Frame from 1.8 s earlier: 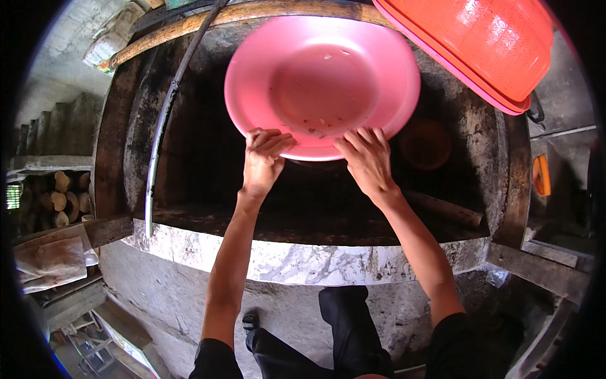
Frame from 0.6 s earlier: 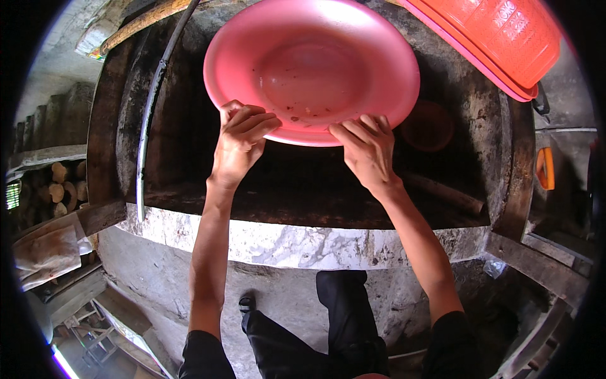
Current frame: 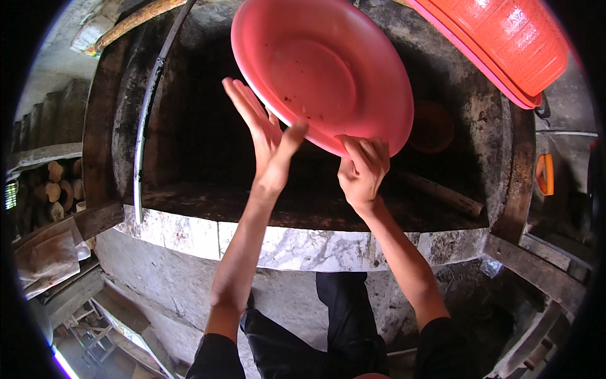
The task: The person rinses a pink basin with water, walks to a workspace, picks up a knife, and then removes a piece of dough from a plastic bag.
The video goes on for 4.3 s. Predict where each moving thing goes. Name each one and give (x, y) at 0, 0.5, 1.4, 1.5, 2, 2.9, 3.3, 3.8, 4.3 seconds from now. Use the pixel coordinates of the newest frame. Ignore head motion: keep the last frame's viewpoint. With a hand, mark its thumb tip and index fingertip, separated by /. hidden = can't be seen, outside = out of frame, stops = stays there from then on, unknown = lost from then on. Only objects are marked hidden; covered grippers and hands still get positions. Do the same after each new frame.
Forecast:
pink plastic basin: (320, 76) (346, 82) (379, 84) (362, 89) (319, 92) (325, 71) (318, 79) (316, 81) (330, 73)
left hand: (305, 123)/(235, 80) (324, 88)/(312, 45) (353, 68)/(350, 34) (327, 83)/(323, 56) (269, 118)/(262, 91) (270, 91)/(263, 66) (262, 119)/(254, 100) (258, 118)/(238, 123) (313, 114)/(310, 115)
right hand: (351, 159)/(343, 141) (347, 157)/(344, 136) (357, 145)/(357, 123) (351, 153)/(349, 135) (349, 50)/(355, 42) (388, 28)/(389, 16) (377, 125)/(380, 123) (369, 123)/(371, 116) (369, 117)/(375, 112)

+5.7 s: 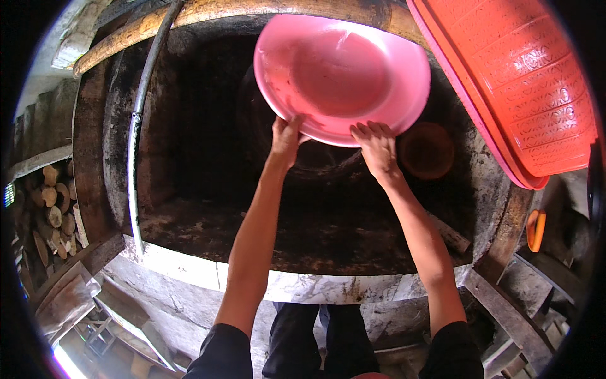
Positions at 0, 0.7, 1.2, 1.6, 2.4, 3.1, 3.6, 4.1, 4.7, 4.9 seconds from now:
pink plastic basin: (342, 74) (325, 75) (320, 97) (343, 76) (350, 82) (340, 83) (324, 98) (332, 108) (299, 138) (300, 129)
left hand: (302, 117)/(298, 110) (289, 122)/(282, 113) (281, 148)/(277, 140) (304, 122)/(299, 113) (313, 127)/(306, 119) (300, 124)/(294, 116) (280, 142)/(276, 133) (280, 136)/(283, 130) (260, 189)/(251, 156) (251, 197)/(250, 166)
right hand: (361, 140)/(357, 132) (346, 142)/(343, 134) (338, 167)/(334, 159) (366, 144)/(357, 134) (371, 151)/(367, 144) (360, 148)/(354, 139) (344, 166)/(338, 158) (361, 170)/(351, 163) (335, 191)/(334, 177) (344, 203)/(342, 188)

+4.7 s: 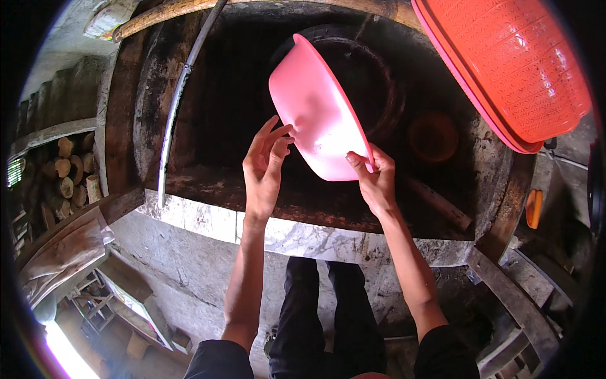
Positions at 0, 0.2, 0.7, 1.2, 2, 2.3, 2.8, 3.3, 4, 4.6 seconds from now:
pink plastic basin: (320, 110) (322, 102) (350, 95) (347, 59) (360, 66) (347, 90) (368, 74) (331, 64) (336, 61) (339, 85)
left hand: (286, 144)/(277, 121) (277, 151)/(275, 130) (320, 140)/(325, 134) (327, 110)/(326, 104) (340, 118)/(335, 109) (326, 142)/(321, 133) (347, 126)/(342, 119) (313, 119)/(308, 112) (316, 114)/(310, 106) (319, 144)/(311, 138)
right hand: (350, 159)/(349, 147) (357, 170)/(356, 156) (356, 161)/(348, 151) (382, 117)/(394, 119) (385, 119)/(388, 117) (366, 145)/(371, 144) (390, 128)/(395, 127) (356, 120)/(361, 119) (360, 119)/(364, 117) (359, 150)/(364, 148)

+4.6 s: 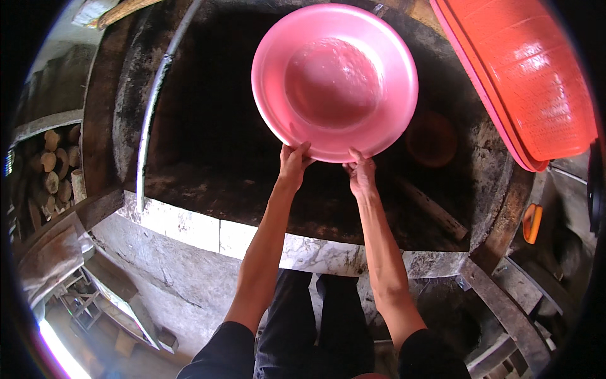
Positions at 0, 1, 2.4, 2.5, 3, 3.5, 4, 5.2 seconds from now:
pink plastic basin: (333, 82) (329, 48) (397, 20) (393, 19) (377, 13) (324, 38) (307, 97) (340, 74)
left hand: (308, 144)/(301, 137) (291, 138)/(294, 139) (305, 103)/(308, 101) (304, 105)/(307, 104) (296, 94)/(300, 92) (282, 133)/(284, 129) (287, 179)/(280, 171) (318, 121)/(311, 118)
right hand: (351, 152)/(356, 149) (347, 160)/(355, 159) (412, 136)/(419, 132) (411, 132)/(418, 130) (406, 121)/(413, 120) (362, 142)/(369, 145) (350, 179)/(354, 179) (368, 133)/(370, 134)

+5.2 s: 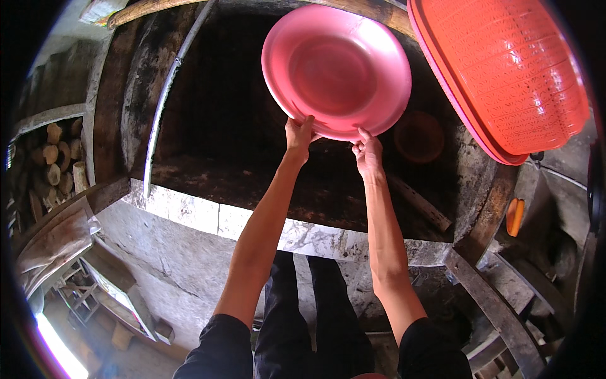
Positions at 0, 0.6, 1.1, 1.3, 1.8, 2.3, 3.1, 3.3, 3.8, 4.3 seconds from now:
pink plastic basin: (335, 73) (311, 90) (263, 87) (263, 42) (230, 1) (242, 7) (232, 16) (234, 12) (254, 29) (295, 99)
left hand: (313, 117)/(307, 114) (297, 144)/(289, 138) (268, 177)/(258, 169) (262, 157)/(255, 149) (242, 118)/(229, 107) (241, 126)/(225, 114) (235, 134)/(222, 124) (236, 134)/(225, 123) (268, 138)/(257, 128) (281, 182)/(258, 170)
right hand: (360, 130)/(363, 130) (344, 150)/(346, 150) (323, 158)/(322, 153) (328, 125)/(321, 121) (320, 73)/(314, 87) (320, 83)/(313, 96) (315, 86)/(315, 83) (335, 92)/(326, 85) (340, 117)/(351, 105) (342, 176)/(352, 165)

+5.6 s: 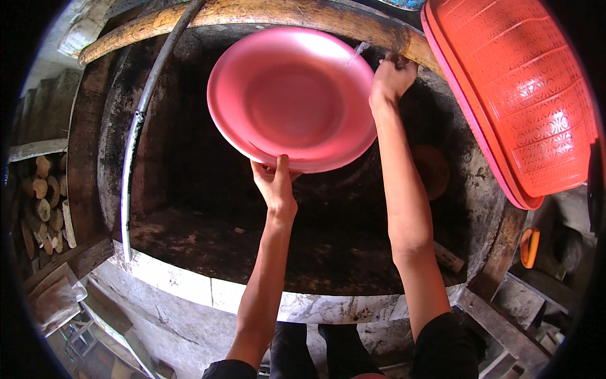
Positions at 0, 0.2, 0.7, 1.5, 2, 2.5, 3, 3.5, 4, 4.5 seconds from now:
pink plastic basin: (294, 100) (291, 106) (280, 102) (261, 204) (205, 244) (158, 279) (220, 212) (275, 238) (299, 227) (304, 218)
left hand: (287, 156)/(266, 146) (285, 160)/(266, 150) (278, 161)/(258, 151) (270, 307)/(243, 289) (239, 331)/(220, 316) (218, 352)/(201, 340) (236, 302)/(220, 281) (223, 287)/(258, 258) (266, 246)/(273, 239) (274, 233)/(287, 228)
right hand: (389, 53)/(397, 45) (392, 53)/(396, 46) (365, 75)/(368, 68) (344, 191)/(327, 168) (283, 258)/(284, 260) (252, 266)/(255, 240) (366, 228)/(366, 216) (374, 257)/(340, 267) (347, 248)/(320, 252) (350, 241)/(324, 241)

